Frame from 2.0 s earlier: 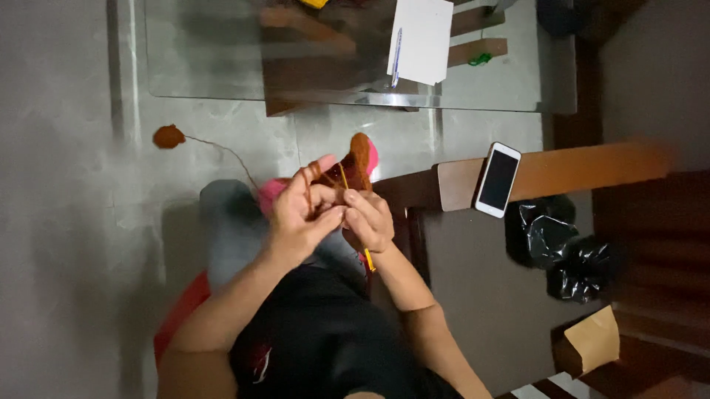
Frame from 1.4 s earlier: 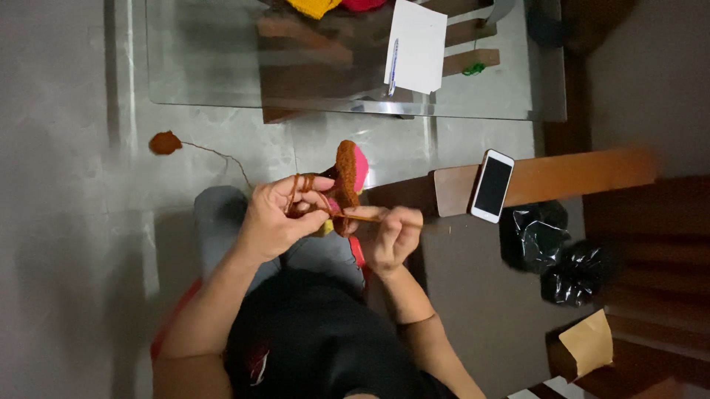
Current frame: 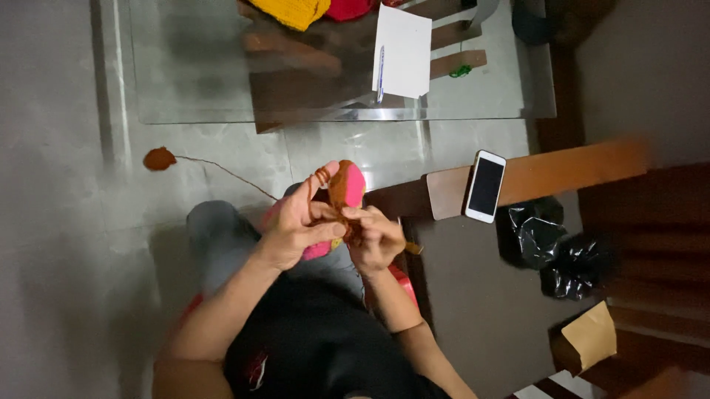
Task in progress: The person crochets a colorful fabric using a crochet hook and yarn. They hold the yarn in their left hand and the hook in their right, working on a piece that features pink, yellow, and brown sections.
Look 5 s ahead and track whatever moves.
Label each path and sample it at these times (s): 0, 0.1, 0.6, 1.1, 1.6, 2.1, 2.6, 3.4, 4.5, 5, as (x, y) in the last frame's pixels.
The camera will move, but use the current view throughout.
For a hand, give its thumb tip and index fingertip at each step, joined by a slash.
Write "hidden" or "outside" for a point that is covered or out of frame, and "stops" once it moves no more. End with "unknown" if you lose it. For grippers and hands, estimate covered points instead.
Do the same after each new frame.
orange crochet hook: (379, 233) (383, 229) (374, 217) (378, 205) (375, 203) (374, 201) (359, 225) (376, 208) (309, 222) (355, 205)
pink, yellow and brown crocheted fabric: (336, 208) (337, 210) (338, 206) (340, 210) (339, 212) (334, 211) (328, 205) (332, 216) (260, 243) (297, 241)
left hand: (350, 233)/(334, 166) (345, 239)/(335, 170) (348, 220)/(335, 175) (353, 231)/(339, 166) (352, 235)/(340, 165) (350, 233)/(336, 161) (346, 217)/(324, 164) (332, 222)/(334, 181) (250, 301)/(256, 223) (319, 220)/(292, 157)
right hand: (369, 234)/(359, 225) (385, 232)/(371, 225) (381, 213)/(370, 214) (384, 199)/(374, 204) (384, 192)/(374, 197) (387, 193)/(375, 196) (358, 230)/(348, 223) (387, 203)/(377, 203) (299, 224)/(295, 226) (344, 196)/(344, 190)

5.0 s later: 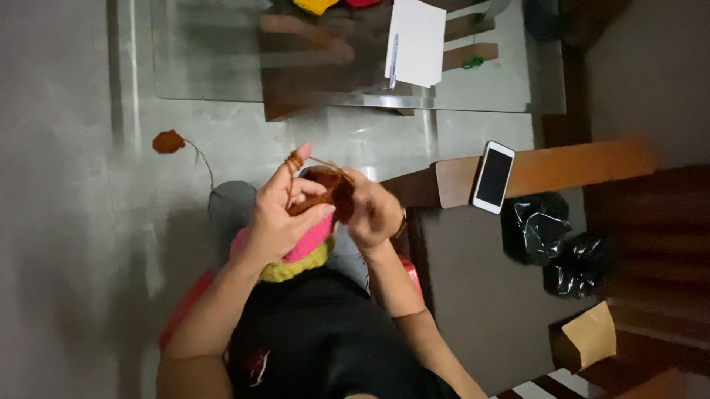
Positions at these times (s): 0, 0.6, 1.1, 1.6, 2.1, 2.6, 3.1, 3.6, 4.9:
orange crochet hook: (366, 197) (366, 178) (367, 176) (366, 190) (364, 225) (371, 199) (373, 189) (349, 210) (363, 208)
left hand: (329, 211)/(304, 148) (315, 216)/(311, 164) (320, 222)/(312, 161) (315, 217)/(309, 167) (327, 212)/(322, 168) (328, 215)/(326, 187) (302, 203)/(310, 190) (333, 205)/(318, 156) (329, 208)/(301, 147)
right hand: (356, 187)/(356, 182) (370, 170)/(360, 174) (376, 166)/(364, 173) (376, 184)/(364, 195) (360, 230)/(345, 216) (377, 196)/(364, 197) (383, 182)/(372, 188) (343, 215)/(339, 207) (357, 206)/(352, 202)

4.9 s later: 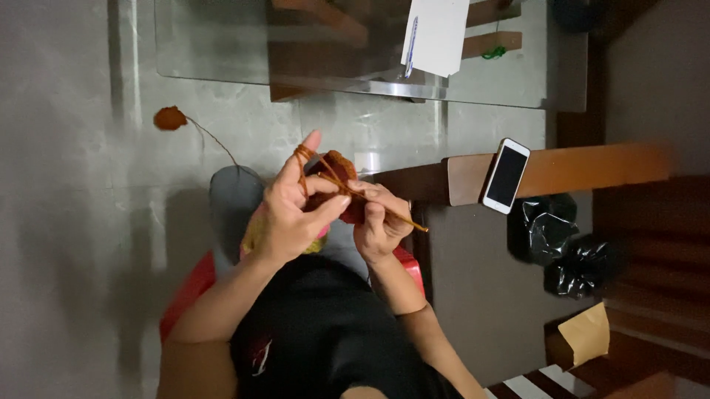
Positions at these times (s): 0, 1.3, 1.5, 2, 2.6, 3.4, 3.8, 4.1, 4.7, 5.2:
orange crochet hook: (375, 203) (357, 173) (326, 91) (301, 172) (289, 216) (328, 194) (325, 232) (281, 225) (314, 229) (338, 208)
pink, yellow and brown crocheted fabric: (318, 211) (297, 209) (259, 186) (199, 243) (191, 255) (208, 264) (205, 266) (209, 265) (196, 268) (207, 267)
left hand: (341, 202)/(314, 135) (327, 189)/(315, 123) (280, 155)/(261, 70) (209, 270)/(196, 139) (228, 232)/(167, 140) (246, 258)/(231, 182) (246, 248)/(227, 181) (254, 250)/(225, 163) (267, 250)/(252, 189) (227, 253)/(212, 250)
right hand: (370, 201)/(364, 196) (362, 167)/(352, 167) (327, 93)/(323, 97) (311, 151)/(305, 166) (264, 231)/(267, 218) (346, 187)/(327, 187) (330, 237)/(324, 226) (270, 243)/(272, 239) (321, 237)/(310, 222) (342, 199)/(329, 200)

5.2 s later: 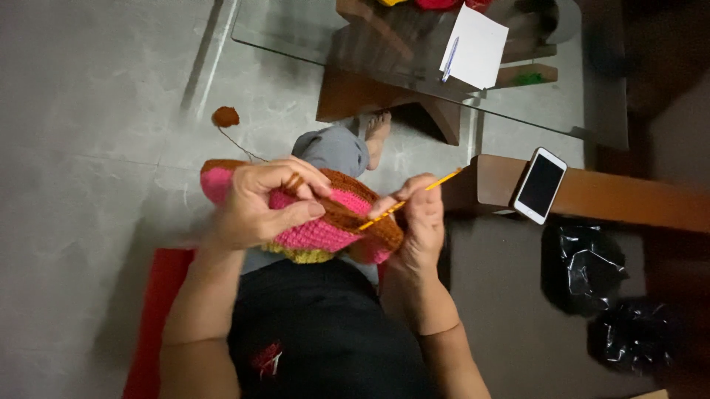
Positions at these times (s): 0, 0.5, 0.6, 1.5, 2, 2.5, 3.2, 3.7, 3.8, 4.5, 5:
orange crochet hook: (410, 198) (408, 208) (393, 221) (406, 203) (388, 215) (442, 208) (417, 186) (414, 185) stops
pink, yellow and brown crocheted fabric: (308, 222) (300, 218) (297, 214) (295, 215) (298, 218) (305, 218) (308, 212) stops
left hand: (328, 211)/(317, 208) (361, 220)/(294, 115) (355, 200)/(289, 118) (347, 201)/(306, 121) (355, 202)/(313, 118) (334, 197)/(316, 119) (335, 183)/(337, 157) (337, 184)/(338, 164) (338, 184)/(338, 164) stops
right hand: (417, 189)/(403, 194) (416, 211)/(407, 204) (388, 225)/(380, 213) (417, 204)/(400, 199) (380, 223)/(371, 202) (453, 210)/(428, 204) (430, 184)/(412, 183) (424, 182)/(410, 182) (423, 182)/(411, 182) (418, 182)/(407, 185) (416, 184)/(404, 186)

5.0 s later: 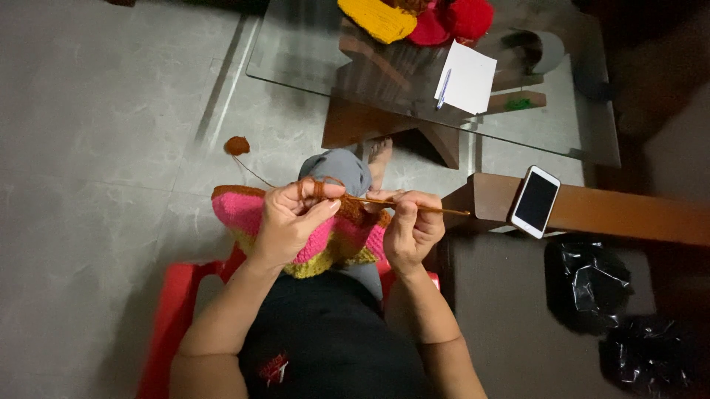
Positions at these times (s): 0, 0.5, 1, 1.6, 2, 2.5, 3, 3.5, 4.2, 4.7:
orange crochet hook: (404, 206) (402, 208) (401, 208) (420, 211) (359, 201) (352, 205) (387, 202) (426, 199) (400, 204) (391, 211)
right hand: (408, 202)/(398, 204) (407, 205)/(396, 205) (407, 206)/(398, 207) (415, 204)/(402, 203) (351, 203)/(344, 198) (357, 200)/(350, 197) (353, 199)/(345, 192) (440, 200)/(400, 190) (401, 199)/(377, 198) (380, 202)/(367, 202)

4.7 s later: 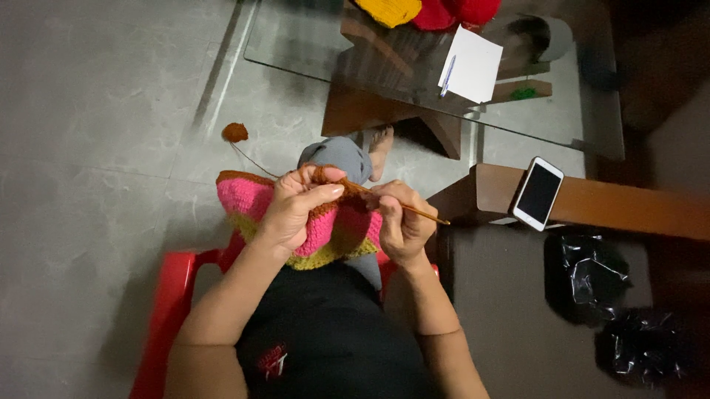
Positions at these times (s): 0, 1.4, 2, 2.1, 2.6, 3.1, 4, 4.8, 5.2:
orange crochet hook: (397, 204) (391, 183) (393, 178) (391, 182) (415, 194) (408, 214) (403, 194) (374, 226) (400, 225)
pink, yellow and brown crocheted fabric: (311, 224) (308, 221) (294, 221) (293, 221) (310, 217) (314, 225) (311, 229) (297, 224) (302, 227)
left hand: (338, 192)/(335, 177) (313, 174)/(316, 166) (183, 162)/(201, 158) (178, 185)/(205, 178) (275, 167)/(284, 179) (351, 204)/(301, 115) (351, 216)/(331, 138) (339, 197)/(298, 127) (340, 211)/(319, 134)
right hand: (386, 195)/(373, 193) (408, 177)/(388, 179) (396, 170)/(380, 175) (392, 174)/(376, 177) (411, 185)/(394, 180) (407, 214)/(394, 194) (420, 192)/(399, 186) (353, 226)/(354, 221) (398, 229)/(378, 210)

